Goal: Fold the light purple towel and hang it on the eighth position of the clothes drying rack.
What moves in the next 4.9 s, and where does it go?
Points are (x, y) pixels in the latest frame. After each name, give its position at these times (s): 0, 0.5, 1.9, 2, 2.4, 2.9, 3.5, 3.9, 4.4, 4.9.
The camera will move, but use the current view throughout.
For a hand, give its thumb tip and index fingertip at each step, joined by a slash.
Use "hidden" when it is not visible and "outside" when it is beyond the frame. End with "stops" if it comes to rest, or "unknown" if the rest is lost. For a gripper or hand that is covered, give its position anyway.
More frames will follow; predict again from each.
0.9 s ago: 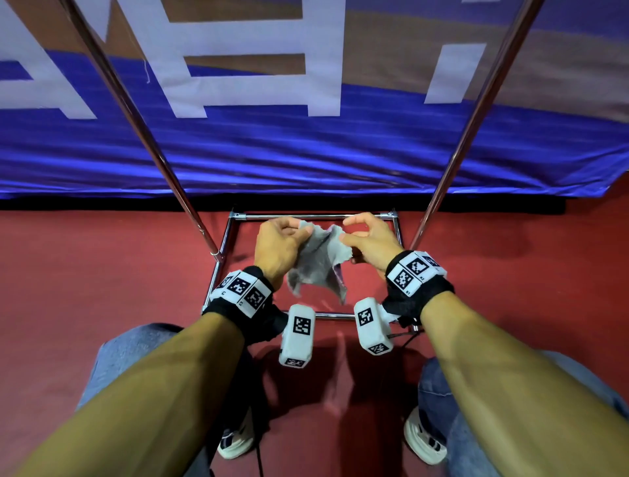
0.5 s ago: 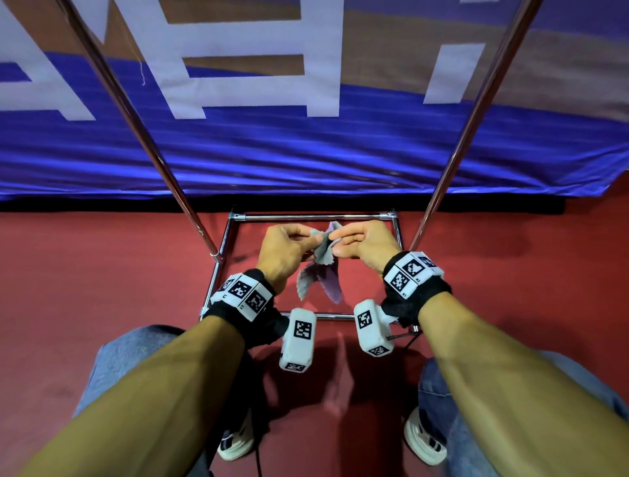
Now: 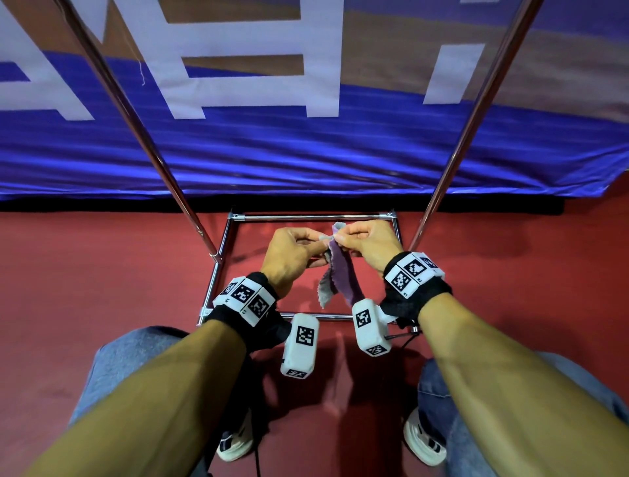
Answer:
light purple towel: (339, 267) (336, 269) (323, 252) (322, 252) (340, 265) (342, 264) (344, 268) (344, 265) (343, 226) outside
left hand: (331, 242)/(330, 245) (330, 250)/(330, 244) (320, 238)/(307, 214) (315, 235)/(298, 212) (319, 237)/(319, 228) (302, 209)/(319, 237) (307, 208)/(328, 257) (298, 204)/(323, 248) (276, 124)/(313, 192) outside
right hand: (334, 239)/(334, 238) (337, 226)/(334, 233) (328, 244)/(334, 228) (330, 251)/(333, 240) (331, 243)/(327, 243) (339, 207)/(341, 239) (350, 206)/(345, 249) (350, 202)/(344, 248) (344, 134)/(345, 203) outside

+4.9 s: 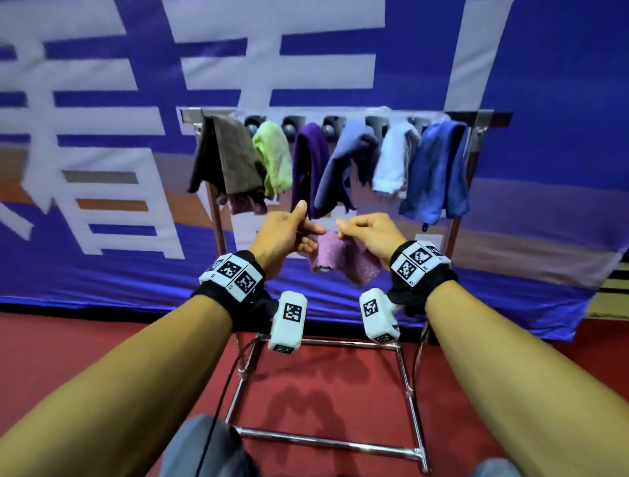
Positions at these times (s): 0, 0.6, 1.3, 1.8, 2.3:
light purple towel: (340, 255) (303, 151) (272, 140) (278, 152) (274, 147)
left hand: (305, 203)/(319, 232) (264, 101)/(279, 122) (262, 107)/(257, 135) (272, 117)/(273, 161) (267, 122)/(248, 157)
right hand: (336, 224)/(340, 236) (297, 122)/(297, 127) (282, 126)/(271, 129) (284, 141)/(287, 140) (287, 134)/(286, 145)

